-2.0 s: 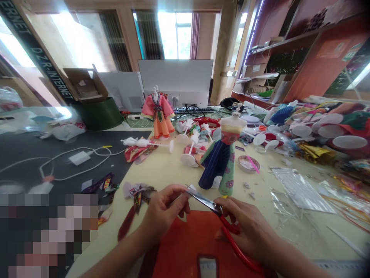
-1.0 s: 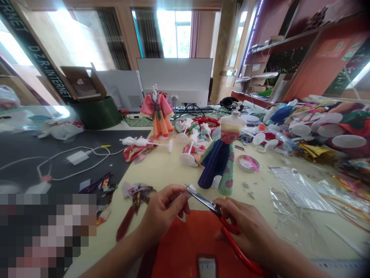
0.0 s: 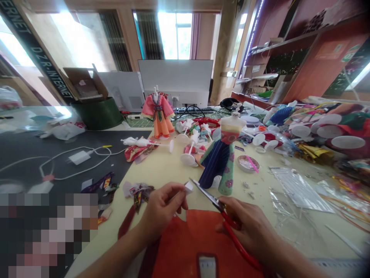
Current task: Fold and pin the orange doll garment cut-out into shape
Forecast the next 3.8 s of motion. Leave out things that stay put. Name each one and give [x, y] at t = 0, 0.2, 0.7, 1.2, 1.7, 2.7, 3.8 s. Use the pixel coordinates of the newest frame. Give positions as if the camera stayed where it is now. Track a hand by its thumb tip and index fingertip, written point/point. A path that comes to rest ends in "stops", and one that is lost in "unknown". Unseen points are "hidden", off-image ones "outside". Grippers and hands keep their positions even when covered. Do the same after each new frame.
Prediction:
scissors with red and yellow handles: [223, 210] [228, 201] [220, 207] [217, 210] stops
small white piece of tape: [188, 186] [181, 180] [174, 179] [188, 201] [183, 187] [184, 188] [184, 185]
left hand: [186, 191]/[187, 191] [180, 184]/[180, 181] [175, 182]/[178, 179] [187, 195]/[185, 203] [181, 188]/[182, 189] stops
right hand: [218, 223]/[219, 203] [222, 214]/[223, 195] [222, 215]/[216, 201] [223, 213]/[214, 202] [224, 217]/[214, 205] [209, 234]/[211, 205] [217, 220]/[212, 204]

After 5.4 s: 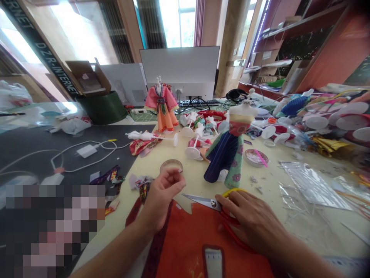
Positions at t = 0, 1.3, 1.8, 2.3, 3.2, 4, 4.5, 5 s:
scissors with red and yellow handles: [220, 206] outside outside outside outside stops
right hand: [226, 216]/[217, 200] outside outside unknown

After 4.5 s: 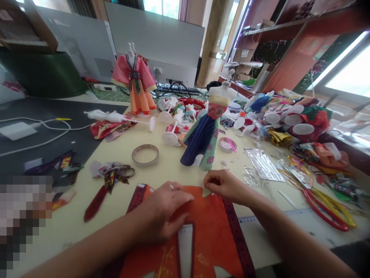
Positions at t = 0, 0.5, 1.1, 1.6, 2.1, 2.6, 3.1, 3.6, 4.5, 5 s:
left hand: [186, 212]/[195, 201] [196, 219]/[204, 212] [204, 211]/[207, 207] [203, 212]/[208, 205] [204, 212]/[208, 205] [203, 213]/[208, 203] [205, 215]/[208, 202] [207, 219]/[207, 202] [187, 181]/[191, 177] [180, 186]/[186, 180]
right hand: [210, 185]/[206, 190] [209, 186]/[203, 190] [210, 186]/[204, 191] [209, 186]/[203, 191] [210, 186]/[204, 191] [210, 187]/[204, 190] [209, 187]/[204, 190] [209, 184]/[204, 188] [208, 185]/[204, 188] [196, 179]/[187, 177]

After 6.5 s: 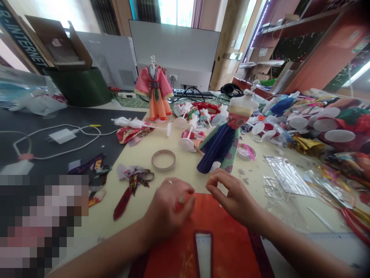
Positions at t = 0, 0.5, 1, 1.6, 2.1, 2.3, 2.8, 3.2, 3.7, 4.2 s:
left hand: [195, 199]/[197, 193] [209, 233]/[201, 207] [209, 234]/[202, 205] [208, 232]/[202, 204] [209, 232]/[203, 204] [209, 234]/[204, 204] [208, 241]/[206, 202] [210, 242]/[208, 201] [209, 243]/[207, 202] [206, 232]/[206, 205]
right hand: [211, 185]/[212, 191] [192, 192]/[190, 196] [191, 191]/[188, 195] [190, 190]/[188, 195] [189, 191]/[188, 194] [189, 190]/[188, 194] [190, 192]/[190, 196] [187, 189]/[181, 184] [188, 191]/[181, 185] [224, 194]/[222, 196]

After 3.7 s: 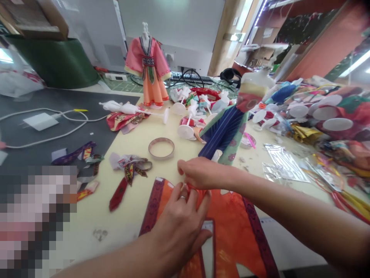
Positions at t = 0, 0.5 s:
left hand: [212, 230]/[210, 191] [209, 220]/[208, 193]
right hand: [189, 180]/[181, 175] [229, 183]/[226, 184]

